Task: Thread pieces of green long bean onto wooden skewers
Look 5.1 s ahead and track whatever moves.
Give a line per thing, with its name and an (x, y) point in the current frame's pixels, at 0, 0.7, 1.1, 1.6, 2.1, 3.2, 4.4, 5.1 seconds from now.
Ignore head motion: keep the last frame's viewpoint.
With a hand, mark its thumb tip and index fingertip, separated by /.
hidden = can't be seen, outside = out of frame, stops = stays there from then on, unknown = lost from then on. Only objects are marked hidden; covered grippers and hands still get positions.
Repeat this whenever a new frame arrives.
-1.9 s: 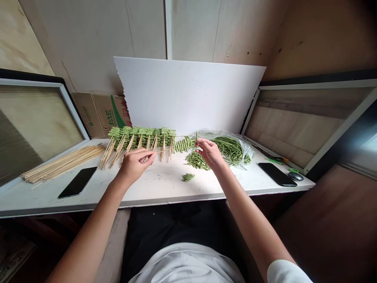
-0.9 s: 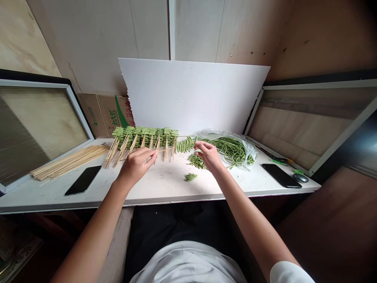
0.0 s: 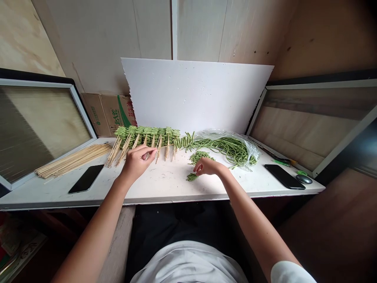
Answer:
short green bean piece: hidden hidden (194, 173) (201, 163) (203, 138) (201, 139) stops
right hand: (196, 177)/(194, 174) (193, 183)/(194, 178) (196, 181)/(194, 177) (196, 169)/(197, 168) (205, 141)/(201, 142) (202, 140)/(199, 142) (201, 140)/(201, 142) (198, 142)/(197, 143)

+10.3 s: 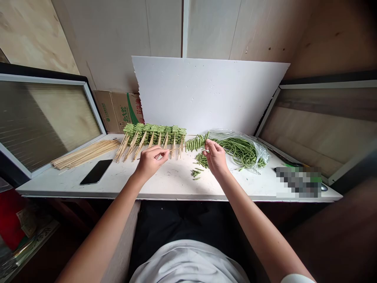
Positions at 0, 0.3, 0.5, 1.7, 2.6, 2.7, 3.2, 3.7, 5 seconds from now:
wooden skewer loaded with green bean pieces: (191, 145) (191, 145) (192, 145) (194, 147) (194, 143) (194, 142) (198, 144) (171, 128) (167, 133)
short green bean piece: (207, 137) (206, 137) (206, 137) (208, 139) (208, 135) (209, 134) (214, 130) (174, 114) hidden
left hand: (168, 153)/(170, 154) (168, 153)/(170, 155) (168, 153)/(170, 154) (169, 154)/(172, 154) (171, 153)/(173, 154) (171, 153)/(173, 154) (174, 168)/(174, 170) (165, 159)/(164, 158) (167, 146)/(165, 144)
right hand: (206, 140)/(206, 144) (206, 140)/(205, 144) (209, 139)/(206, 141) (210, 138)/(207, 140) (202, 144)/(201, 147) (201, 144)/(200, 148) (211, 139)/(209, 142) (214, 138)/(209, 139) (212, 141)/(207, 143)

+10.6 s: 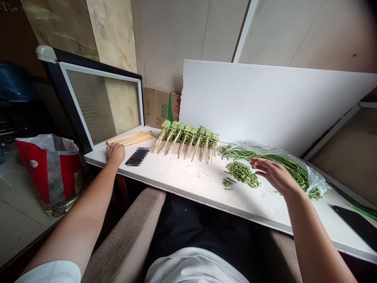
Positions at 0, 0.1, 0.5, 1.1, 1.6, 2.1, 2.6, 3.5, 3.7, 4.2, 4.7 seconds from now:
thin wooden skewer: hidden hidden hidden (132, 131) (209, 142) (226, 166) (220, 171) (212, 157) (216, 158) (227, 154) (228, 154)
short green bean piece: hidden hidden hidden hidden hidden hidden hidden (233, 181) (242, 171) (271, 151) (271, 151)
right hand: (258, 159)/(251, 160) (257, 159)/(250, 160) (251, 161)/(245, 162) (258, 159)/(250, 161) (257, 156)/(245, 148) (248, 158)/(233, 160) (236, 166)/(224, 167) (237, 181)/(234, 182) (239, 168)/(237, 168) (275, 153)/(263, 151) (274, 153)/(264, 153)

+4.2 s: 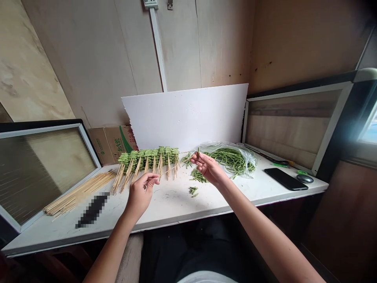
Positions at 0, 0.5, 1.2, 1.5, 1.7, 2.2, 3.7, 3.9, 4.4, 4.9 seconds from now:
short green bean piece: (198, 153) (197, 154) (197, 154) (197, 154) (197, 153) (197, 155) (194, 156) (193, 157) (192, 158) (191, 160)
left hand: (156, 178)/(157, 178) (156, 178)/(158, 178) (156, 179)/(158, 179) (155, 179)/(157, 179) (155, 179)/(158, 179) (155, 180)/(158, 179) (150, 180)/(156, 180) stops
right hand: (199, 154)/(195, 155) (198, 155)/(195, 156) (199, 155)/(196, 156) (198, 156)/(196, 156) (198, 155)/(197, 156) (198, 155)/(196, 157) (195, 160)/(194, 156) (194, 161)/(194, 158) (193, 163)/(193, 160) (192, 164)/(191, 161)

